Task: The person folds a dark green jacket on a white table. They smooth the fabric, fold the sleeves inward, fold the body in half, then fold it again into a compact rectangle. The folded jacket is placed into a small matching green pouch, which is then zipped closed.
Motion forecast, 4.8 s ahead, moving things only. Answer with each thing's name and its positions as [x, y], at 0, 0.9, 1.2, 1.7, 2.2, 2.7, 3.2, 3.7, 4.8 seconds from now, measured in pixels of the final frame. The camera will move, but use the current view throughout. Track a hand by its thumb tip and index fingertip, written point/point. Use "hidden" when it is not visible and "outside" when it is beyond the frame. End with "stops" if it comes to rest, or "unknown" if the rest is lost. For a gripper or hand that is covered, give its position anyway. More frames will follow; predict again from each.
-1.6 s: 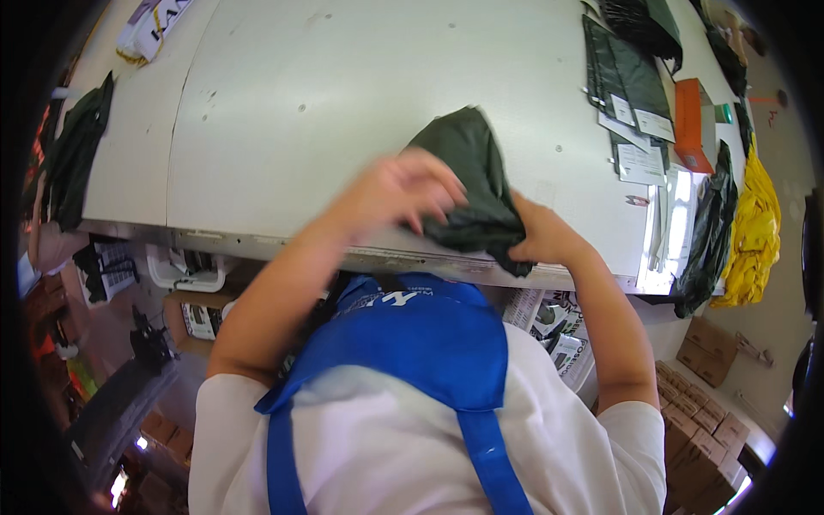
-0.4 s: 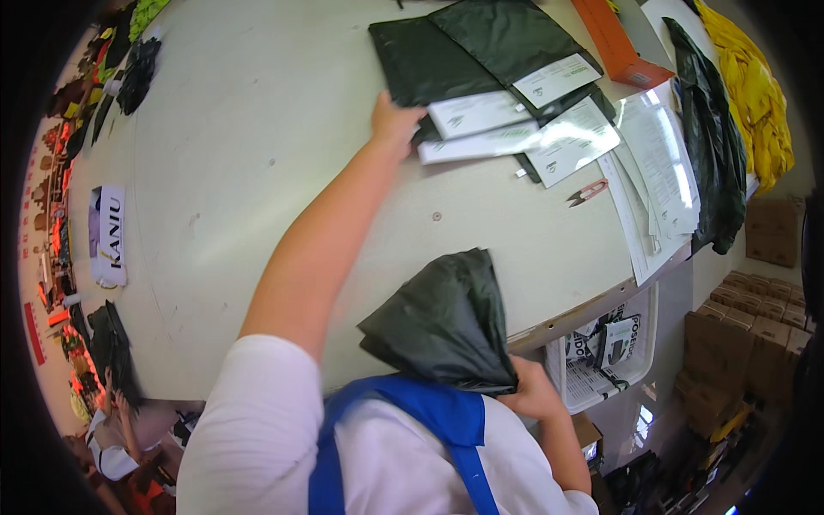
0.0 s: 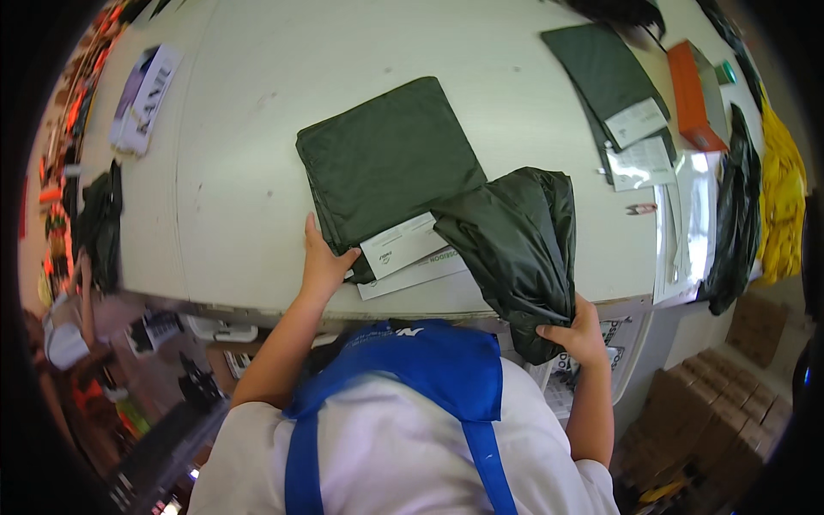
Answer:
folded dark green jacket: [518, 251] [434, 261] [424, 270] [443, 293] [434, 263] [430, 269] [441, 271] [461, 267] [433, 299]
green zippered pouch: [386, 157] [347, 175] [343, 195] [377, 209] [395, 155] [421, 193] [431, 186] [442, 185] [427, 206]
stack of green pouches with paper cards: [390, 183] [301, 232] stops
left hand: [353, 245]/[325, 213] [336, 253]/[336, 238] [362, 254]/[354, 233] [394, 288]/[403, 270] [377, 283]/[350, 238] [389, 294]/[396, 265] [408, 276]/[389, 225] [421, 275]/[408, 227] [409, 297]/[398, 238]
right hand: [541, 330]/[545, 297] [467, 304]/[469, 267] [451, 312]/[457, 264] [446, 288]/[455, 263] [430, 263]/[441, 234] [440, 238]/[464, 233] [478, 243]/[480, 235] [474, 221]/[473, 196] [415, 220]/[423, 181]

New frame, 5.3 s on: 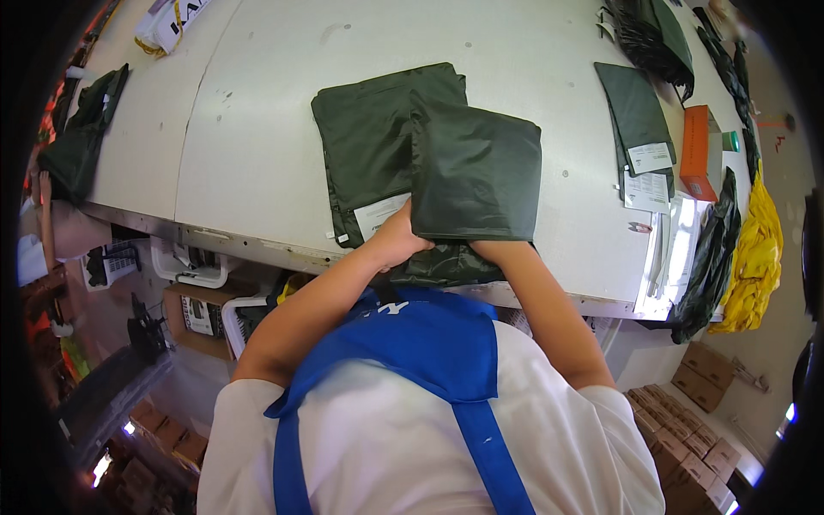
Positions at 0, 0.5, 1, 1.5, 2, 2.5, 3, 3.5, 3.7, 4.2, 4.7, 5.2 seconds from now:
folded dark green jacket: [448, 263] [475, 276] [425, 207] [453, 225] [464, 234] [471, 249] [477, 240] [464, 258] [469, 264] [472, 265] [472, 271] hidden
green zippered pouch: [476, 174] [480, 192] [498, 230] [494, 268] [506, 268] [514, 278] [511, 281] [501, 282] [502, 282] [504, 278] [507, 277] [509, 250]
left hand: [435, 247]/[433, 194] [431, 279]/[426, 216] [433, 196]/[420, 167] [451, 214]/[440, 200] [455, 212]/[456, 201] [463, 227]/[469, 226] [459, 204]/[460, 191] [469, 192]/[467, 185] [479, 194]/[476, 189] [479, 198]/[474, 193] [481, 216]/[478, 214] [437, 226]/[433, 228]
right hand: [463, 205]/[471, 174] [524, 244]/[529, 238] [485, 278]/[482, 269] [482, 186]/[488, 158] [499, 197]/[497, 171] [507, 209]/[504, 182] [506, 209]/[505, 187] [498, 205]/[495, 192] [498, 204]/[507, 198] [507, 206]/[511, 197] [499, 194]/[503, 175] [468, 252]/[485, 212]

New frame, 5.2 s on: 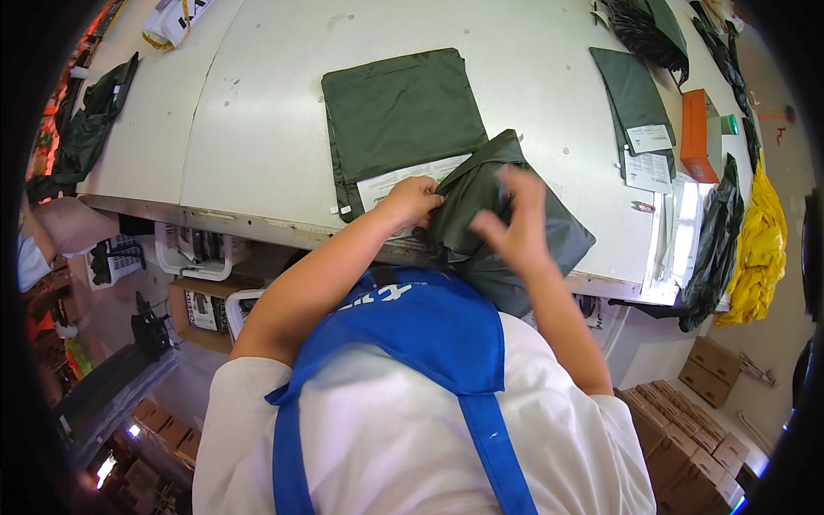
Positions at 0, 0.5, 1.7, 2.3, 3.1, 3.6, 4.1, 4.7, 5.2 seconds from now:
green zippered pouch: [515, 225] [529, 212] [529, 206] [538, 207] [539, 216] [536, 222] [535, 221] [538, 214] [519, 220]
left hand: [443, 201]/[439, 204] [456, 197]/[452, 196] [470, 191]/[460, 170] [473, 165]/[471, 154] [509, 201]/[507, 192] [496, 194]/[497, 190] [495, 187]/[497, 183] [477, 226]/[473, 219] [449, 250]/[443, 243]
right hand: [475, 223]/[491, 181] [470, 217]/[468, 197] [464, 220]/[474, 182] [470, 212]/[493, 161] [480, 216]/[510, 177] [461, 253]/[459, 246] [462, 241]/[468, 238] [486, 217]/[492, 220] [500, 175]/[508, 179]

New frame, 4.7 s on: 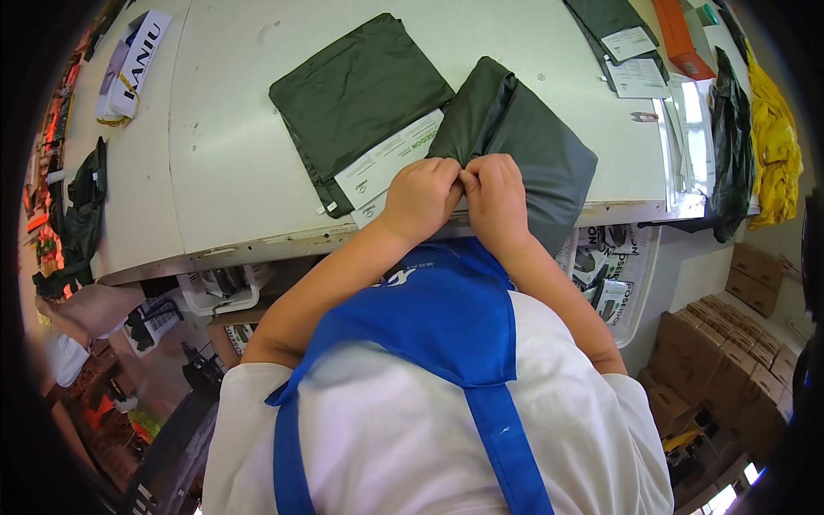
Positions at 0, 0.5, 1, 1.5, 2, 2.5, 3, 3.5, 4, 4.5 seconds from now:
green zippered pouch: [521, 152] [506, 164] [481, 183] [490, 182] [494, 169] [493, 170] [538, 165] [668, 295] hidden hidden
stack of green pouches with paper cards: [362, 109] [362, 109] [362, 109] [362, 109] [362, 109] [362, 109] [362, 109] [362, 109] [378, 110] [514, 31]
left hand: [461, 184]/[453, 178] [442, 216]/[434, 211] [409, 146]/[405, 145] [464, 156]/[441, 131] [467, 145]/[451, 127] [468, 181]/[445, 124] [530, 148]/[517, 121] [515, 241]/[537, 200] [345, 181]/[319, 171] [363, 229]/[341, 213]
right hand: [465, 172]/[472, 173] [472, 123]/[481, 124] [491, 109]/[506, 107] [505, 122]/[508, 122] [473, 180]/[482, 163] [491, 158]/[492, 155] [529, 185]/[564, 163] [681, 353]/[679, 342] [464, 110]/[485, 87] [555, 34]/[577, 13]

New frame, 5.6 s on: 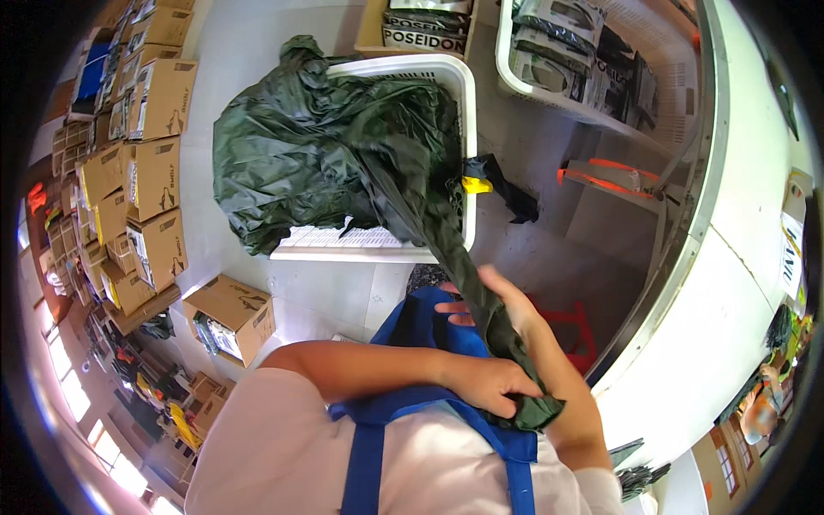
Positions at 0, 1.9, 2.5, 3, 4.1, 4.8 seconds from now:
dark green hooded jacket with mesh vent: [354, 161] [702, 470] [670, 430] [733, 438] [686, 407] [684, 499]
left hand: [510, 409]/[531, 402] [770, 319]/[765, 309] [605, 387]/[658, 383] [744, 399]/[734, 399] [717, 352]/[718, 340] [660, 469]/[664, 458]
right hand: [499, 268]/[472, 271] [683, 510]/[704, 491] [538, 464]/[538, 460] [613, 424]/[625, 407] [633, 416]/[645, 433] [641, 503]/[653, 495]

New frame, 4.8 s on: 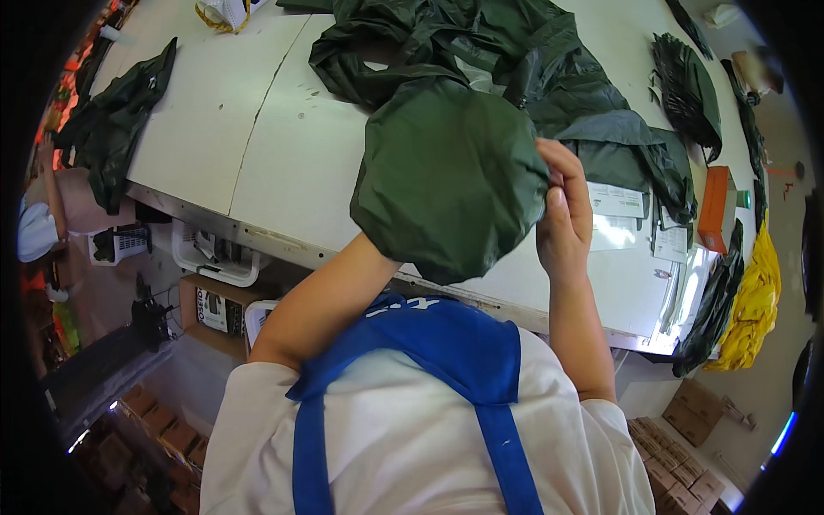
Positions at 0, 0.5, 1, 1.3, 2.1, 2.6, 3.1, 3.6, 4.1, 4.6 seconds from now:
dark green hooded jacket with mesh vent: [470, 109] [483, 116] [487, 113] [501, 123] [501, 150] [496, 161] [499, 176] [494, 189] stops
left hand: [458, 175]/[474, 143] [522, 200]/[534, 152] [516, 215]/[517, 172] [492, 232]/[507, 203] [499, 270]/[519, 235] [439, 280]/[455, 274] [414, 267]/[414, 257] [394, 274]/[381, 272] [502, 326]/[516, 312] [513, 339]/[527, 288]
right hand: [546, 190]/[549, 147] [573, 205]/[557, 152] [483, 274]/[564, 234] [583, 230]/[601, 210] [528, 260]/[527, 220] [601, 264]/[594, 254] [521, 303]/[525, 288] [541, 338]/[537, 325] [593, 266]/[584, 247] [586, 224]/[589, 205]

